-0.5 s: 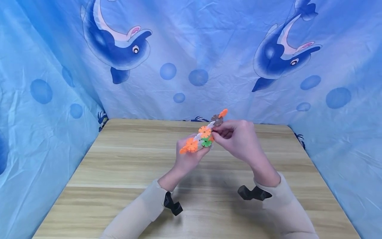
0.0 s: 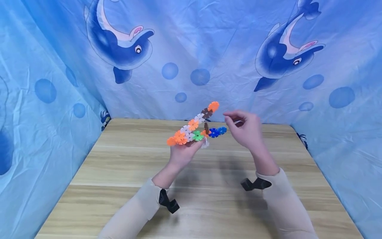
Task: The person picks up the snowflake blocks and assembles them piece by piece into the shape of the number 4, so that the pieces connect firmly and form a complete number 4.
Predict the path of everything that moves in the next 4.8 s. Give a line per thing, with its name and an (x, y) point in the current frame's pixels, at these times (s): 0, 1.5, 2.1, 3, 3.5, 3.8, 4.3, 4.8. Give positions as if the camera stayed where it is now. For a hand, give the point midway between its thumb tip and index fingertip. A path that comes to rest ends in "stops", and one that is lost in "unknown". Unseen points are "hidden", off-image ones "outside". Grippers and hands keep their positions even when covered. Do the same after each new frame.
multicolored snowflake block assembly: (195, 132) (199, 134) (198, 135) (200, 134) (202, 135) (203, 136) (198, 133) (204, 135)
brown snowflake block: (207, 128) (211, 132) (210, 132) (212, 132) (214, 134) (215, 136) (209, 131) (213, 131)
pink snowflake block: hidden hidden hidden (222, 122) (216, 126) (216, 128) (209, 123) (212, 123)
left hand: (199, 132) (202, 137) (203, 138) (205, 140) (206, 139) (207, 138) (201, 135) (184, 131)

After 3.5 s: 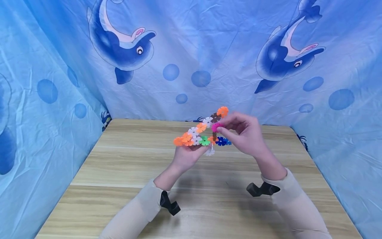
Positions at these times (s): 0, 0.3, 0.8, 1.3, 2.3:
multicolored snowflake block assembly: (202, 136) (204, 138) (199, 135) (205, 137) (205, 158)
brown snowflake block: (214, 135) (216, 137) (210, 133) (214, 133) (212, 155)
pink snowflake block: (217, 127) (217, 129) (210, 125) (213, 124) (212, 149)
left hand: (206, 141) (207, 139) (202, 136) (185, 133) (186, 158)
right hand: (216, 129) (217, 132) (213, 134) (220, 142) (216, 165)

